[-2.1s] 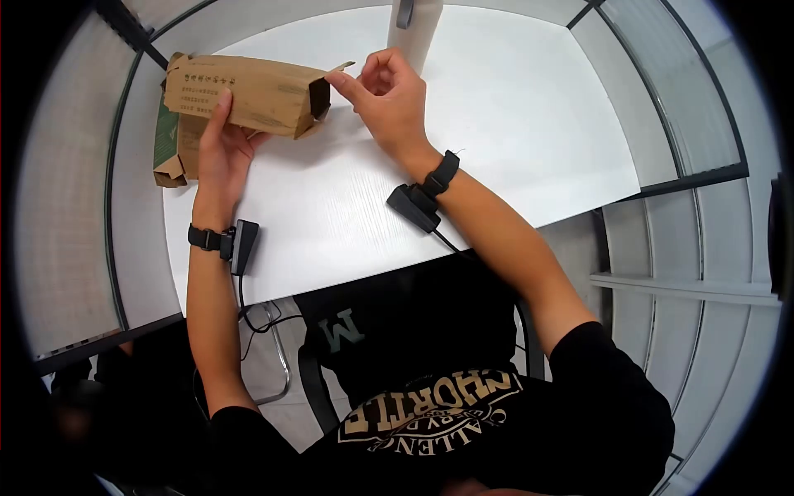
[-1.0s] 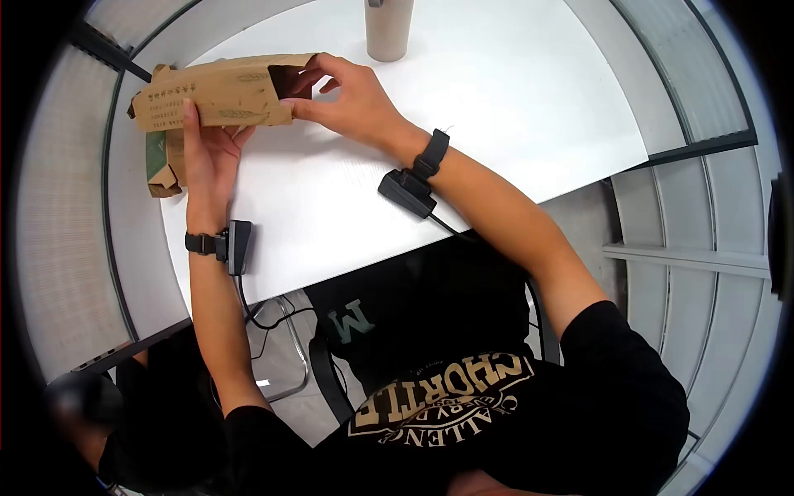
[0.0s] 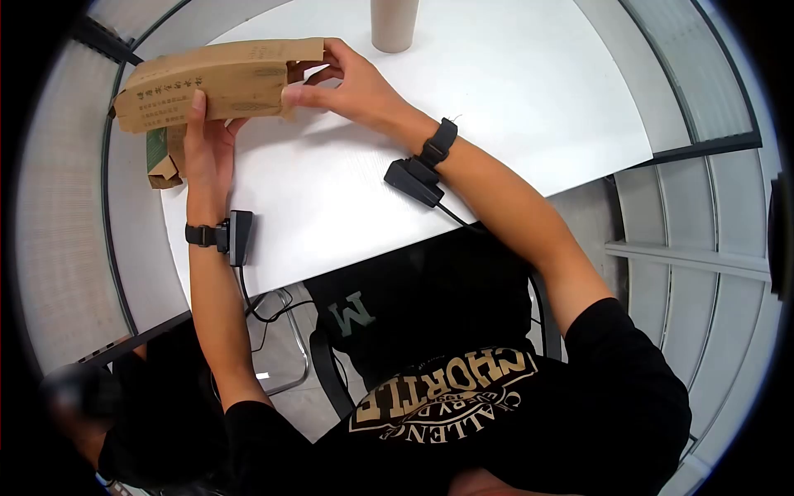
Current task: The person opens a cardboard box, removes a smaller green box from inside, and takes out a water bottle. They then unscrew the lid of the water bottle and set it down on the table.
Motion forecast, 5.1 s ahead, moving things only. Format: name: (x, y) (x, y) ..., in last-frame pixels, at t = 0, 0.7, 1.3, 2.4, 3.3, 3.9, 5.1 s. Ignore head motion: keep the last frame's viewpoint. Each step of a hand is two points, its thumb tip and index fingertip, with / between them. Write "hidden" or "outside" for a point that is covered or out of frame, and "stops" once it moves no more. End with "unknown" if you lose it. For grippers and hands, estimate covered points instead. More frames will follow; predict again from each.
brown cardboard box: (216, 82) (247, 85) (279, 69) hidden hidden hidden hidden
green and brown cardboard box: (165, 149) (165, 149) (175, 110) (232, 20) hidden hidden hidden
beige water bottle: (393, 21) (393, 21) (393, 21) (393, 21) (393, 21) (393, 21) (265, 7)
left hand: (202, 94)/(214, 73) (219, 90)/(232, 86) (164, 129)/(146, 139) (270, 94)/(254, 71) unknown
right hand: (286, 103)/(304, 54) (288, 109)/(288, 93) (298, 91)/(294, 85) (292, 87)/(285, 69) (322, 40)/(304, 54) (320, 44)/(322, 70) unknown

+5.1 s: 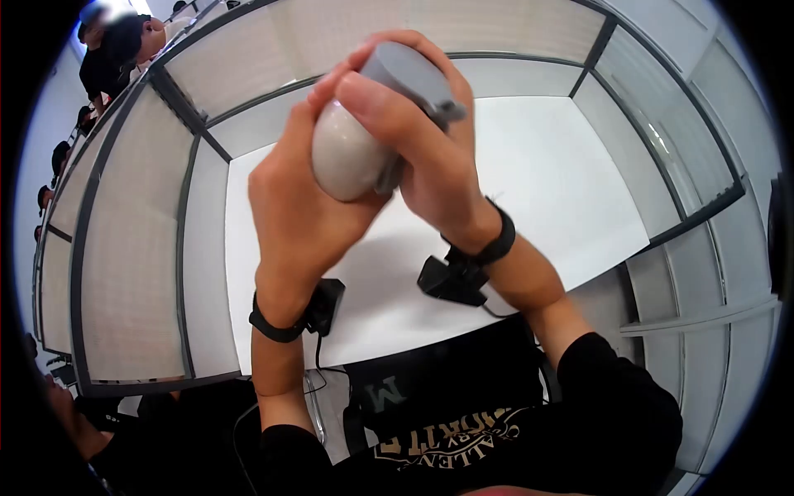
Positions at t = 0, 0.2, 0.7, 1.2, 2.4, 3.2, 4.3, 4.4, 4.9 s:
beige water bottle: (351, 151) (324, 215) (341, 207) (355, 201) (316, 329) (263, 276) (373, 276) (371, 275) (341, 167)
gray bottle lid with strap: (409, 81) (423, 198) (384, 180) (408, 105) (413, 137) (481, 103) hidden hidden (425, 59)
left hand: (386, 169)/(345, 88) (410, 230)/(387, 123) (410, 257)/(400, 161) (413, 196)/(384, 142) (433, 192)/(375, 130) (447, 206)/(353, 137) (407, 231)/(302, 146) (410, 233)/(317, 143) (402, 190)/(363, 135)
right hand: (352, 101)/(347, 62) (326, 259)/(340, 141) (402, 111)/(358, 34) (359, 200)/(347, 24) (420, 122)/(378, 65) (473, 73)/(393, 81) (438, 50)/(353, 69) (430, 52)/(349, 61) (444, 75)/(391, 22)

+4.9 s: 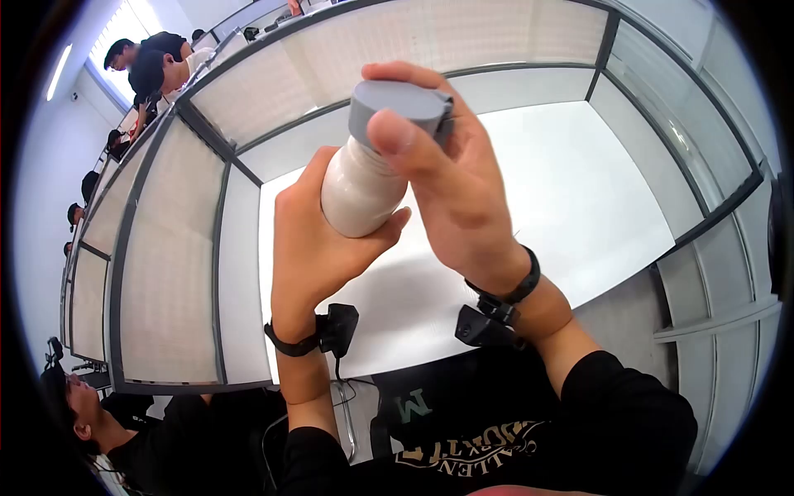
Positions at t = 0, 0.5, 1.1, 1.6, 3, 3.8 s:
beige water bottle: (362, 192) (384, 242) (287, 186) (270, 349) hidden hidden
gray bottle lid with strap: (399, 109) (383, 126) (348, 142) (325, 202) (324, 247) (181, 272)
left hand: (407, 214)/(371, 168) (408, 275)/(424, 199) (321, 162)/(288, 139) (303, 353)/(235, 302) (219, 371)/(212, 370) (175, 269)/(164, 239)
right hand: (394, 136)/(372, 76) (404, 128)/(336, 117) (343, 172)/(338, 114) (331, 234)/(331, 182) (325, 268)/(362, 251) (316, 305)/(299, 249)

